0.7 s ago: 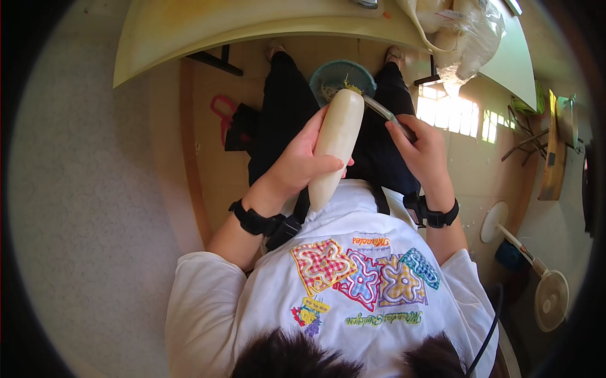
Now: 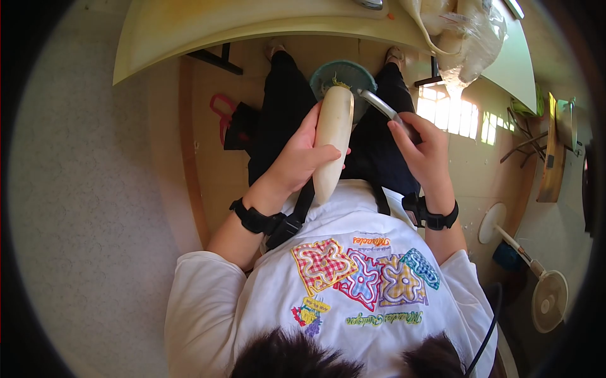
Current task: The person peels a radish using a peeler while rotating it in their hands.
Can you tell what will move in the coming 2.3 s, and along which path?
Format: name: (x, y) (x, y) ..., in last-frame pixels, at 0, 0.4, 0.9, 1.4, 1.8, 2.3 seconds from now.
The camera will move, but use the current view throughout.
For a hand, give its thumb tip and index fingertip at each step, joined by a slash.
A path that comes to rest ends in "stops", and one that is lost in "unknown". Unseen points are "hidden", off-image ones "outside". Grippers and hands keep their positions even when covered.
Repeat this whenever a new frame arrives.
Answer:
metal vegetable peeler: (387, 112) (360, 137) (349, 148) (352, 146) (356, 140) (356, 139)
left hand: (339, 153)/(334, 100) (338, 152)/(333, 101) (344, 153)/(337, 101) (347, 160)/(341, 105) stops
right hand: (391, 127)/(398, 122) (369, 149)/(371, 136) (358, 160)/(361, 146) (360, 158)/(362, 144) (363, 152)/(366, 138) (364, 150)/(367, 137)

